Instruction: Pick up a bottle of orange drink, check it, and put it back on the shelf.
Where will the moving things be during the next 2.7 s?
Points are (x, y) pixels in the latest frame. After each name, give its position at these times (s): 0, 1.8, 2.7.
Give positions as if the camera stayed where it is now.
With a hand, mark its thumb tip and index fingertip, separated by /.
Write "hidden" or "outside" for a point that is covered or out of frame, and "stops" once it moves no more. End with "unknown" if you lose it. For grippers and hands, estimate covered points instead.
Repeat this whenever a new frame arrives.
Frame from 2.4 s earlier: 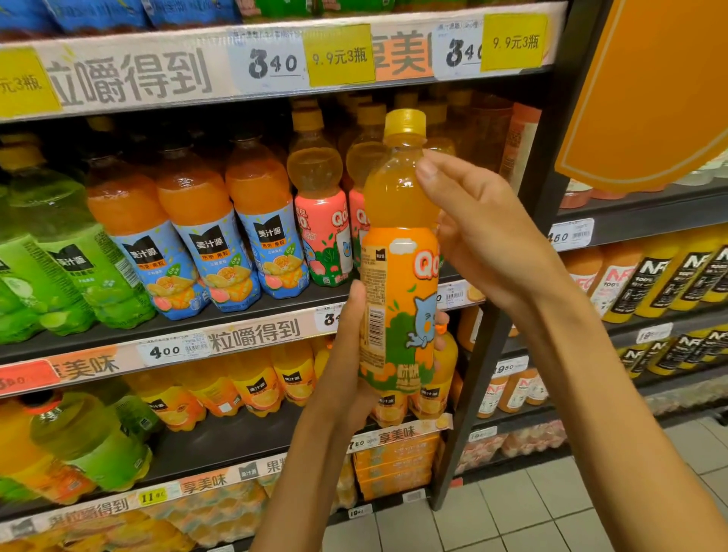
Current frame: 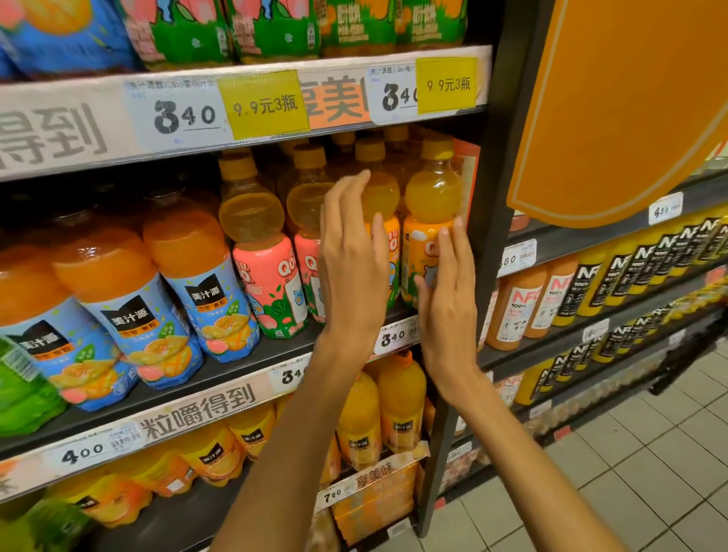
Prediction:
left hand: (365, 211)/(356, 174) (284, 245)/(256, 218) (294, 286)/(237, 254)
right hand: (426, 275)/(450, 230) (409, 242)/(457, 211) (369, 256)/(439, 210)

